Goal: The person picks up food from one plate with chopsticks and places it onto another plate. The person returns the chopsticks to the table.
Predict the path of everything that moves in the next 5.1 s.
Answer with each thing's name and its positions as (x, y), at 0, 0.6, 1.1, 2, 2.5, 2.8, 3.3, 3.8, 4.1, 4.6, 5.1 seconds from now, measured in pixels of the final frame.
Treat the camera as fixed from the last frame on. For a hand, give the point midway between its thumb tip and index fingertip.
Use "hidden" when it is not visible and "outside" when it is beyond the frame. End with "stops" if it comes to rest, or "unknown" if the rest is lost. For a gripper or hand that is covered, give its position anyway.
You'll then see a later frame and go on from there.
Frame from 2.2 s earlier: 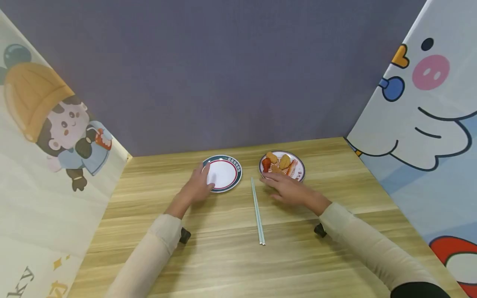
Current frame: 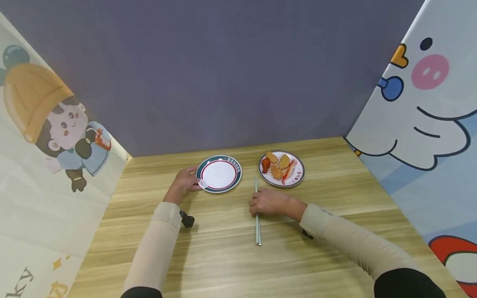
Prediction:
pair of pale green chopsticks: (257, 211) (250, 194) (258, 173) (257, 178) (261, 179) (264, 173) (269, 167) (286, 160) (294, 159) (300, 159) (301, 160)
right hand: (258, 215) (253, 193) (256, 176) (256, 182) (258, 183) (258, 176) (263, 167) (281, 154) (292, 149) (302, 147) (303, 150)

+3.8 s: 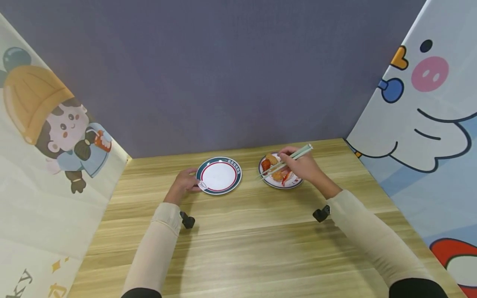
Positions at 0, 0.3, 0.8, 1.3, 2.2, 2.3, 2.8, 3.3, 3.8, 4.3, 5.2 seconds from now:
pair of pale green chopsticks: (286, 161) (294, 160) (301, 160) (301, 161) (304, 161) (303, 162) (302, 162) (302, 161) (300, 157) (286, 158) (263, 163)
golden fried drumstick: (277, 176) (277, 176) (277, 176) (277, 176) (277, 176) (277, 176) (278, 174) (276, 172) (270, 166) (256, 164) (235, 171)
right hand: (281, 156) (292, 150) (302, 149) (303, 152) (306, 151) (304, 153) (303, 153) (305, 151) (302, 148) (289, 148) (264, 155)

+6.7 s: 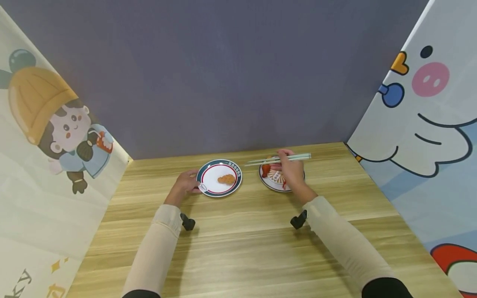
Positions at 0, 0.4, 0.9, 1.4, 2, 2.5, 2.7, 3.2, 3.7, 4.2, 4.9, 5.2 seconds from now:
pair of pale green chopsticks: (278, 160) (288, 159) (296, 161) (295, 164) (291, 167) (292, 165) (291, 164) (282, 162) (268, 165) (258, 167) (255, 167) (264, 164)
reddish-brown drumstick: (265, 170) (265, 170) (265, 170) (265, 170) (268, 168) (267, 165) (266, 164) (255, 162) (242, 166) (235, 168) (230, 171) (230, 171)
right hand: (281, 151) (292, 150) (302, 152) (300, 155) (295, 158) (297, 156) (296, 154) (286, 152) (270, 155) (261, 158) (258, 158) (266, 156)

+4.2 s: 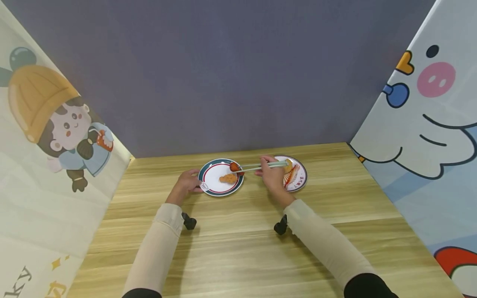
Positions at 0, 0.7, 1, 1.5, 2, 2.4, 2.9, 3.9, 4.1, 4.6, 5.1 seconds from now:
pair of pale green chopsticks: (260, 167) (257, 167) (266, 164) (277, 161) (287, 159) (293, 159) (295, 162) (297, 162) (297, 160) (295, 159) (287, 159)
small golden nugget: (274, 162) (274, 162) (274, 162) (274, 162) (274, 162) (274, 162) (274, 162) (274, 161) (273, 159) (268, 158) (259, 159)
right hand: (263, 158) (260, 158) (268, 156) (280, 152) (291, 151) (297, 151) (300, 153) (301, 154) (301, 152) (298, 150) (289, 151)

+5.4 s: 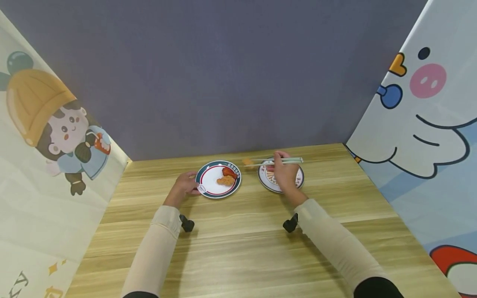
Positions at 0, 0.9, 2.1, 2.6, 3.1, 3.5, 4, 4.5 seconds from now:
pair of pale green chopsticks: (275, 161) (259, 167) (248, 176) (254, 171) (267, 167) (279, 163) (290, 164) (300, 165)
small golden nugget: (247, 163) (229, 170) (217, 188) stops
right hand: (277, 153) (259, 158) (246, 167) (255, 161) (268, 157) (282, 155) (294, 155) (304, 157)

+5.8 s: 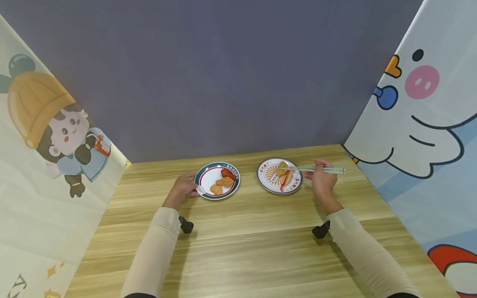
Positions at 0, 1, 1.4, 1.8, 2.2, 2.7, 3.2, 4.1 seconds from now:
pair of pale green chopsticks: (312, 169) (308, 170) (309, 169) (301, 167) (289, 166) (272, 167) (260, 169) (247, 167)
golden breaded chicken wing: (282, 169) (277, 165) (274, 161) (268, 160) (256, 161) (238, 165) (228, 168) (214, 175)
right hand: (320, 161) (314, 164) (315, 162) (308, 160) (295, 158) (278, 158) (264, 159) (250, 158)

